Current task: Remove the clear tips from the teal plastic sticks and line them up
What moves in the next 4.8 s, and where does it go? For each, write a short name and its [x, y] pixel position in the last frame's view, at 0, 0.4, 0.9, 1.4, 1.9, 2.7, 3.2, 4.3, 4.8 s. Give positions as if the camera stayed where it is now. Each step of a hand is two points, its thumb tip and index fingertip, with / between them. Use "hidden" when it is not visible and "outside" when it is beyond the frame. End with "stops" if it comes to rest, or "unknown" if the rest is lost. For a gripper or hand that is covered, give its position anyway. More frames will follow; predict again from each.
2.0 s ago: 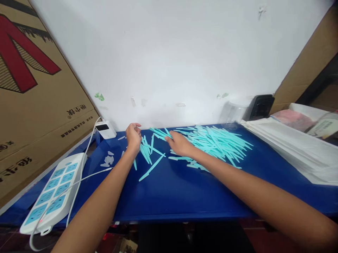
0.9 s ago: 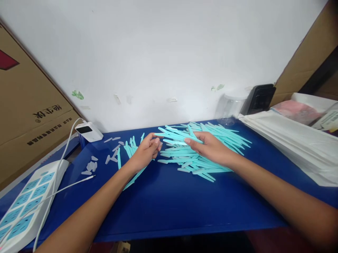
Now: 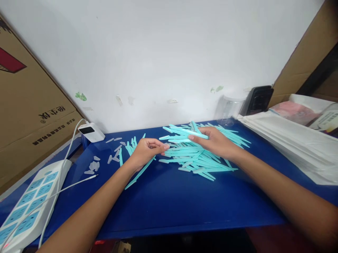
bunch of teal plastic sticks: [186, 134] [186, 137] [179, 144] [183, 134] [188, 131] [179, 142] [179, 141] [182, 137] [187, 129]
clear plastic tip: hidden hidden hidden hidden hidden [152, 140] [154, 140] [161, 139] hidden
left hand: [169, 146]/[166, 150] [170, 147]/[163, 154] [173, 153]/[163, 158] [155, 132]/[160, 143] [154, 146]/[153, 133] [150, 137]/[145, 130] [150, 137]/[145, 132] [163, 139]/[159, 135] [148, 134]/[149, 133]
right hand: [189, 137]/[191, 143] [190, 140]/[199, 145] [184, 146]/[189, 153] [187, 136]/[196, 145] [191, 132]/[197, 140] [182, 146]/[190, 152] [182, 144]/[189, 151] [185, 140]/[192, 148] [191, 132]/[192, 139]

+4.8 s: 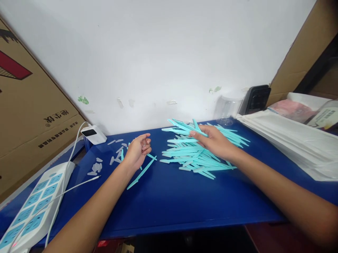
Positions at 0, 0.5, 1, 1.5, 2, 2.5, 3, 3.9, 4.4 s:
bunch of teal plastic sticks: [186, 129] [183, 135] [183, 138] [184, 139] [183, 142] [183, 141] [183, 140] [182, 143] [183, 140]
clear plastic tip: hidden hidden hidden [148, 135] [156, 136] [158, 136] [158, 136] [161, 139] [163, 137]
left hand: [148, 136]/[149, 134] [156, 136]/[155, 131] [158, 136]/[154, 131] [150, 130]/[151, 136] [153, 131]/[154, 134] [157, 136]/[157, 133] [156, 134]/[157, 137] [161, 138]/[159, 145] [162, 137]/[162, 141]
right hand: [190, 132]/[191, 139] [187, 140]/[190, 146] [188, 141]/[192, 147] [188, 143]/[190, 148] [186, 146]/[187, 150] [187, 144]/[189, 148] [187, 144]/[188, 148] [186, 145]/[187, 152] [188, 142]/[190, 148]

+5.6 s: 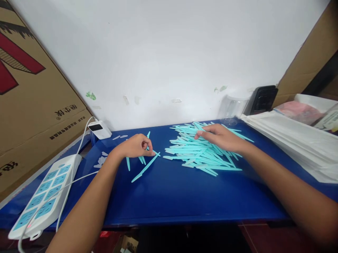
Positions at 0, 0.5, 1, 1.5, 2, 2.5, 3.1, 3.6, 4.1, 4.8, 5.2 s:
handful of clear plastic tips: [101, 161] hidden hidden hidden hidden hidden hidden [103, 137] hidden hidden hidden
left hand: [156, 155]/[150, 154] [144, 141]/[142, 140] [117, 139]/[109, 139] [111, 150]/[90, 152] [110, 152]/[105, 153] [108, 155]/[109, 151] [116, 146]/[113, 147] [107, 124]/[110, 130] [103, 138]/[98, 149] [111, 144]/[107, 152] [157, 119]/[154, 127]
right hand: [197, 132]/[196, 141] [194, 136]/[194, 145] [195, 133]/[193, 140] [195, 134]/[192, 141] [194, 135]/[192, 141] [196, 133]/[193, 139] [197, 129]/[195, 135] [199, 127]/[196, 133] [197, 129]/[195, 135] stops

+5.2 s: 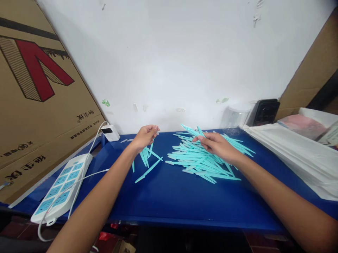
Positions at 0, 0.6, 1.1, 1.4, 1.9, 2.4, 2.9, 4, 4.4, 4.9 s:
bunch of teal plastic sticks: [193, 134] [189, 139] [189, 143] [190, 143] [191, 142] [189, 145] [189, 146] [191, 139] stops
clear plastic tip: [157, 132] [168, 138] [170, 140] [170, 140] [172, 142] [173, 145] [176, 147] hidden hidden hidden
left hand: [162, 126]/[159, 133] [167, 135]/[170, 139] [168, 136]/[170, 143] [168, 137]/[170, 141] [172, 142]/[171, 140] [175, 146]/[174, 144] [178, 147]/[177, 147] [168, 138]/[173, 146] [166, 137]/[166, 137] [167, 135]/[169, 140]
right hand: [197, 136]/[194, 143] [194, 142]/[189, 149] [193, 145]/[192, 155] [194, 143]/[193, 153] [194, 143]/[195, 155] [192, 146]/[193, 158] [191, 147]/[194, 158] [194, 140]/[194, 149] stops

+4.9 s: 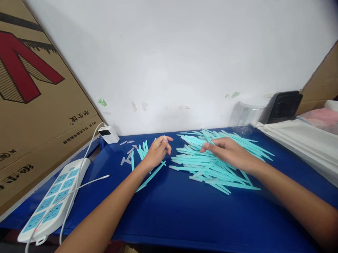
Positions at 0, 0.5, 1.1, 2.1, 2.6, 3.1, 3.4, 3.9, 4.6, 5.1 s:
bunch of teal plastic sticks: [199, 141] [198, 142] [196, 148] [195, 153] [195, 154] [195, 154] [195, 149] hidden hidden hidden
clear plastic tip: [165, 140] [169, 140] [174, 141] [179, 148] [184, 151] [184, 151] hidden hidden hidden hidden
left hand: [170, 136]/[172, 141] [172, 139]/[171, 140] [172, 138]/[173, 139] [178, 147]/[179, 146] [183, 153]/[184, 149] [183, 152]/[184, 150] [181, 147]/[183, 146] [162, 142]/[168, 141] [175, 147]/[174, 137] [175, 142]/[177, 142]
right hand: [203, 144]/[201, 153] [203, 144]/[201, 154] [201, 148]/[200, 159] [200, 152]/[202, 165] [199, 156]/[201, 169] [199, 156]/[201, 169] [199, 149]/[202, 160] [208, 145]/[214, 142] [210, 138]/[209, 144] [204, 146]/[203, 150]

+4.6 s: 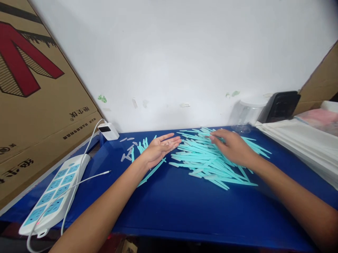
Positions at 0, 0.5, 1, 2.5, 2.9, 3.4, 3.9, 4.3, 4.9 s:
teal plastic stick: hidden hidden hidden [188, 166] [187, 166] [189, 170] [187, 155] [188, 158] hidden
left hand: [175, 145]/[175, 135] [176, 139]/[177, 140] [176, 141]/[180, 140] [181, 144]/[185, 138] [173, 138]/[177, 138] [178, 141]/[182, 140] [177, 139]/[174, 153] [186, 146]/[179, 160] [153, 131]/[156, 135]
right hand: [210, 136]/[209, 142] [204, 144]/[203, 148] [200, 146]/[202, 153] [191, 164]/[190, 169] [189, 165]/[188, 170] [184, 166]/[183, 170] [190, 154]/[189, 158] [190, 157]/[188, 161] [215, 138]/[210, 138]

